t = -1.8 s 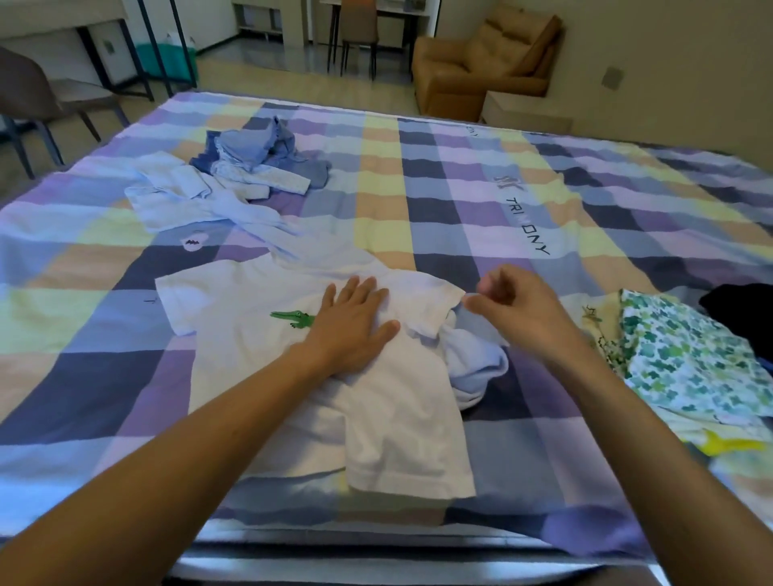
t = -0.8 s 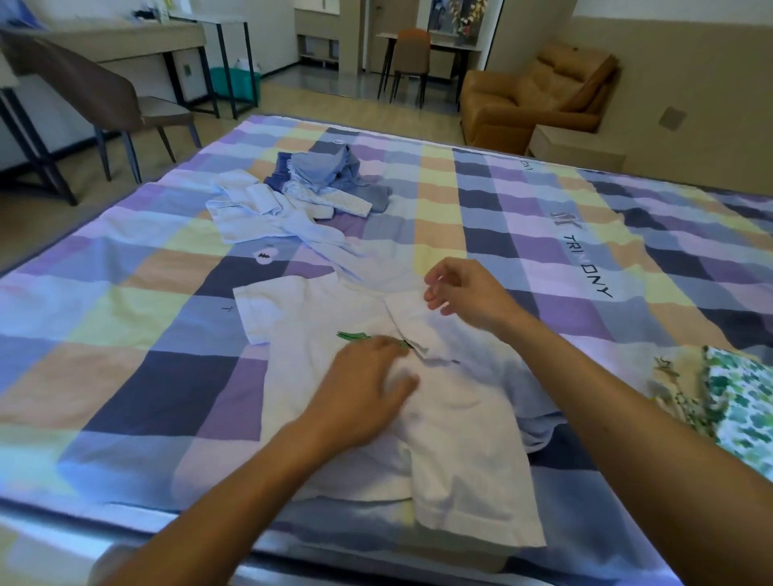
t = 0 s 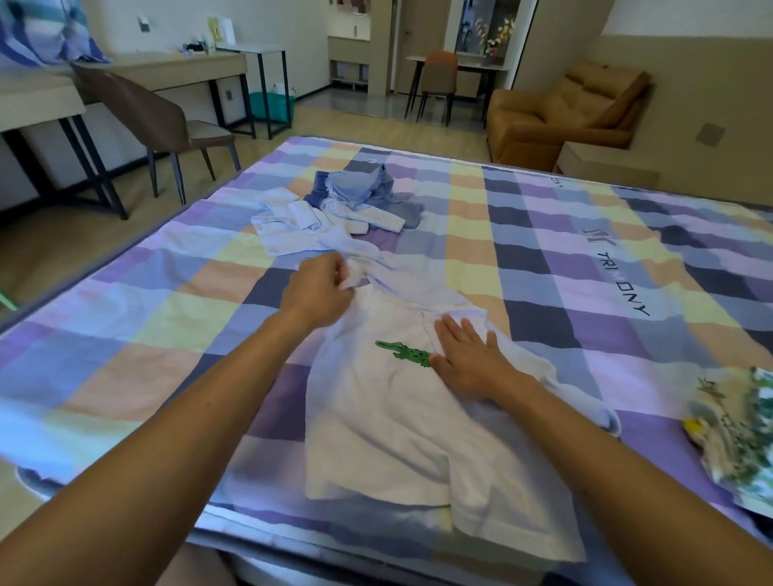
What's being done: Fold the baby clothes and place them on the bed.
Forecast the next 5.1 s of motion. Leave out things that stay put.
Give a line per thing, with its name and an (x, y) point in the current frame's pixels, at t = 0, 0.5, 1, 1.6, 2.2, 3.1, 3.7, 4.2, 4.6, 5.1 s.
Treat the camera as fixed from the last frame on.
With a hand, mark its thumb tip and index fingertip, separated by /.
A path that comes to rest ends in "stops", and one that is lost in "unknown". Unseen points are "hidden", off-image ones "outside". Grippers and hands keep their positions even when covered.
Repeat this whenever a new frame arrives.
white T-shirt with green crocodile: (411, 411) (425, 417) (428, 383) (432, 420) (428, 418) (404, 400) (353, 377) (360, 397) (355, 383) (382, 398)
left hand: (349, 286)/(342, 285) (369, 310)/(346, 291) (362, 256)/(370, 258) (335, 405)/(364, 415) (357, 364)/(334, 365) (381, 317)/(409, 353) (322, 362)/(321, 329) (365, 379)/(374, 333) (351, 394)/(319, 336) (351, 381)/(356, 336)
right hand: (432, 351)/(439, 318) (467, 332)/(480, 304) (480, 279)/(477, 273) (519, 485)/(514, 463) (477, 406)/(482, 385) (419, 331)/(438, 281) (394, 401)/(377, 394) (376, 369)/(372, 368) (372, 394)/(394, 351) (408, 385)/(417, 335)

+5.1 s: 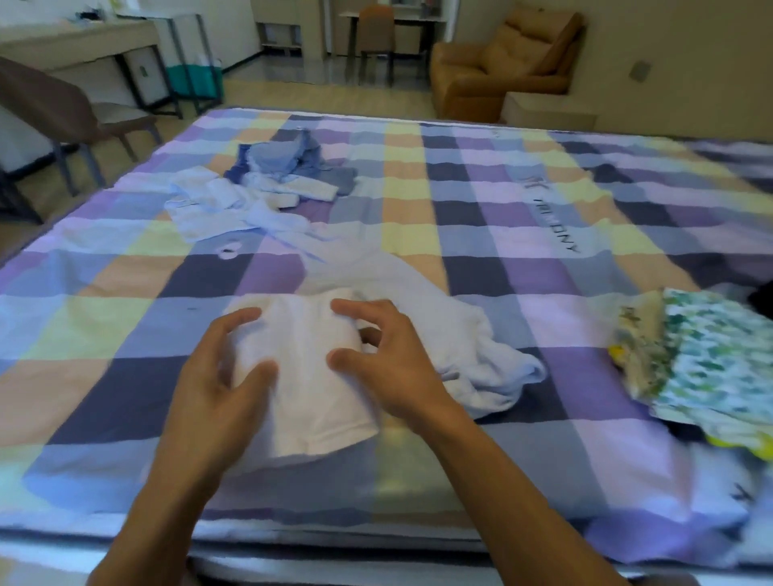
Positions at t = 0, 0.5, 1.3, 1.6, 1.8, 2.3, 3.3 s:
white T-shirt with green crocodile: (302, 375) outside (724, 340) stops
pale blue-white long-sleeved baby top: (417, 308) (417, 308) (417, 308) (417, 308) (375, 308) (375, 309) (394, 335)
left hand: (267, 362)/(265, 314) outside (708, 362)/(663, 284) (464, 370)/(427, 306) (378, 380)/(350, 337) (274, 320)/(274, 340) (354, 308)/(350, 296)
right hand: (332, 357)/(337, 303) outside (722, 320)/(729, 286) (498, 327)/(504, 277) (398, 380)/(397, 330) (464, 285)/(466, 304) (362, 352)/(380, 354)

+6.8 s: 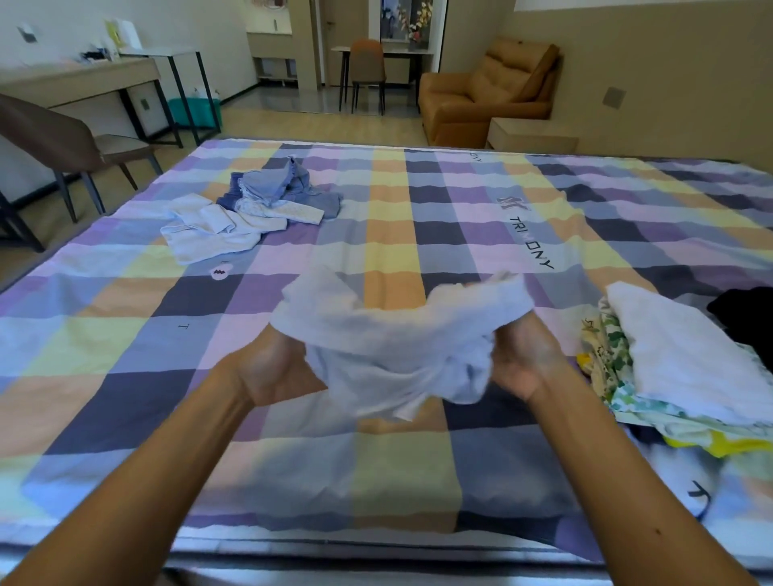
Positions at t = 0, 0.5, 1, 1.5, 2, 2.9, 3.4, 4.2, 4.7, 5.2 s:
pale blue-white long-sleeved baby top: (399, 344) (400, 361) (416, 249) (419, 115) (415, 381) (430, 373) (433, 372) (427, 373) (429, 377) (435, 377)
left hand: (346, 352)/(370, 352) (337, 363)/(334, 358) (319, 158)/(293, 175) (320, 112)/(286, 131) (353, 323)/(340, 313) (362, 330)/(340, 334) (375, 361)/(355, 355) (342, 342)/(352, 352) (347, 337)/(363, 351) (384, 374)/(376, 369)
right hand: (484, 302)/(464, 297) (500, 358)/(488, 364) (507, 165)/(523, 168) (530, 164)/(540, 133) (452, 360)/(443, 341) (384, 337)/(385, 355) (379, 363)/(367, 371) (403, 352)/(393, 343) (372, 367)/(376, 365) (370, 368)/(370, 371)

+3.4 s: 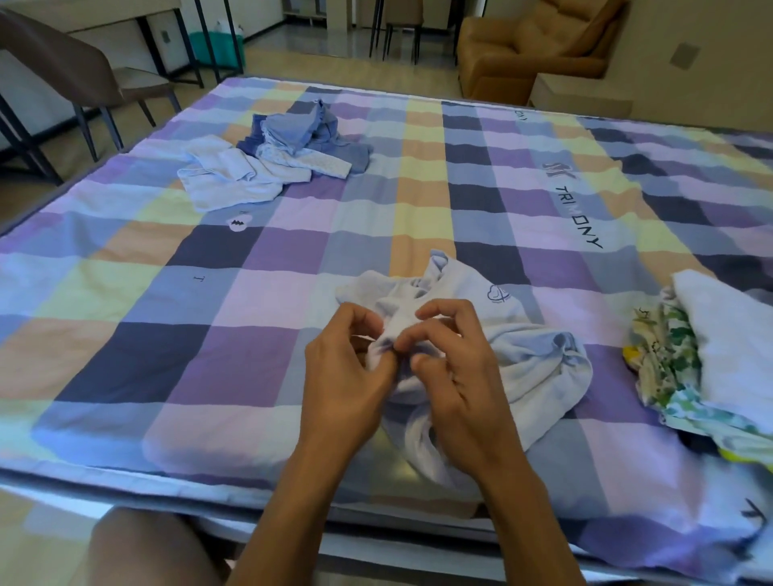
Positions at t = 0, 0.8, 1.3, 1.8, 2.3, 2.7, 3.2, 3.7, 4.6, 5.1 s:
pale blue-white long-sleeved baby top: (471, 356) (462, 355) (466, 362) (473, 362) (457, 369) (454, 372) (464, 368) (452, 375) (453, 375) (456, 382)
left hand: (404, 336)/(382, 328) (372, 314)/(380, 325) (377, 309)/(394, 326) (415, 353)/(407, 347) (374, 334)/(375, 345) (413, 358)/(396, 359) (372, 332)/(402, 316) (385, 312)/(409, 319) (353, 326)/(377, 309) (419, 315)/(414, 321)
right hand: (412, 341)/(397, 349) (435, 329)/(425, 318) (402, 344)/(406, 342) (399, 345)/(399, 348) (438, 337)/(428, 318) (430, 336)/(426, 337) (437, 328)/(417, 312) (426, 338)/(416, 340) (501, 312)/(513, 339) (442, 308)/(441, 311)

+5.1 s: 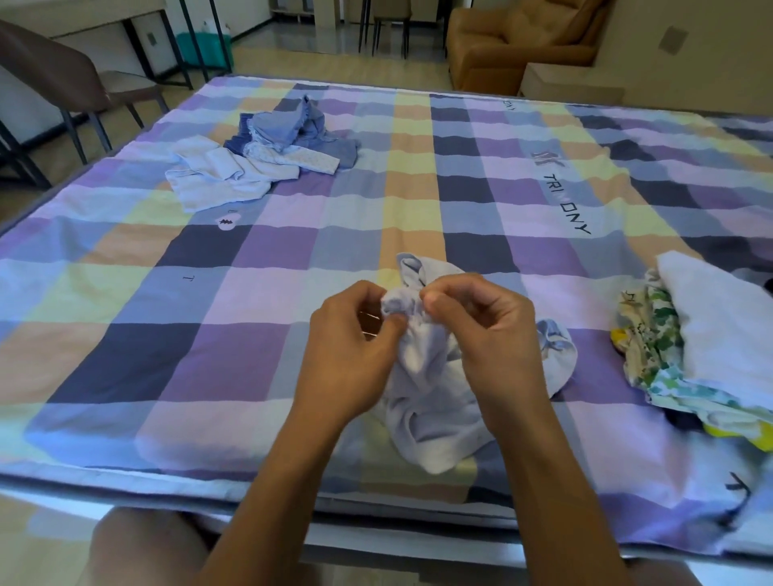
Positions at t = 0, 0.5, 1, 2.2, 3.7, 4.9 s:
pale blue-white long-sleeved baby top: (441, 369) (439, 369) (437, 370) (437, 365) (463, 382) (422, 347)
left hand: (404, 304)/(399, 311) (395, 313)/(392, 322) (412, 315)/(403, 334) (392, 311)/(406, 288) (472, 303)/(455, 293) (153, 214)/(179, 205)
right hand: (425, 296)/(423, 298) (413, 322)/(422, 312) (434, 309)/(420, 318) (426, 315)/(426, 316) (468, 258)/(462, 282) (475, 310)/(487, 292)

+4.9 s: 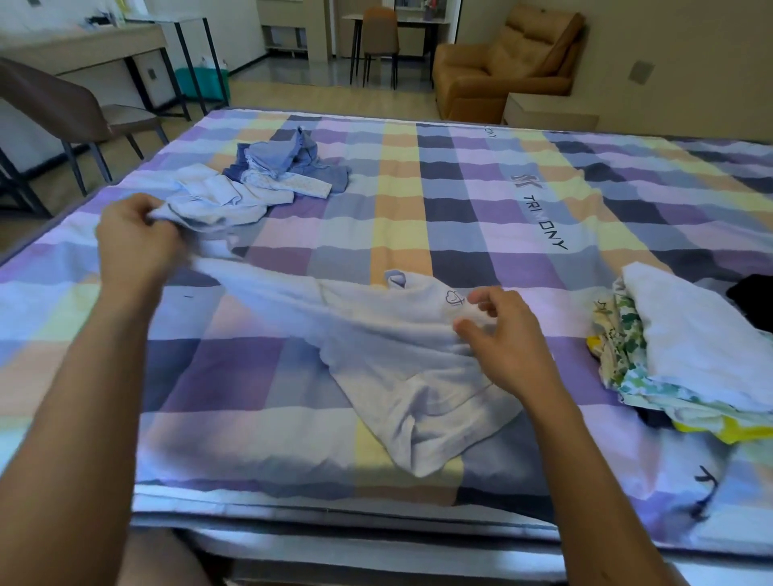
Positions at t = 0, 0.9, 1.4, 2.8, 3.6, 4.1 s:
pale blue-white long-sleeved baby top: (411, 356) (393, 378) (403, 336) (407, 359) (411, 360) (422, 370)
left hand: (161, 237)/(183, 228) (393, 283)/(381, 309) (409, 193)/(405, 213) (397, 286)/(412, 300) (446, 353)/(410, 317) (470, 318)/(455, 329)
right hand: (458, 320)/(468, 303) (426, 347)/(428, 293) (473, 198)/(474, 228) (428, 341)/(447, 349) (505, 298)/(505, 312) (478, 303)/(476, 326)

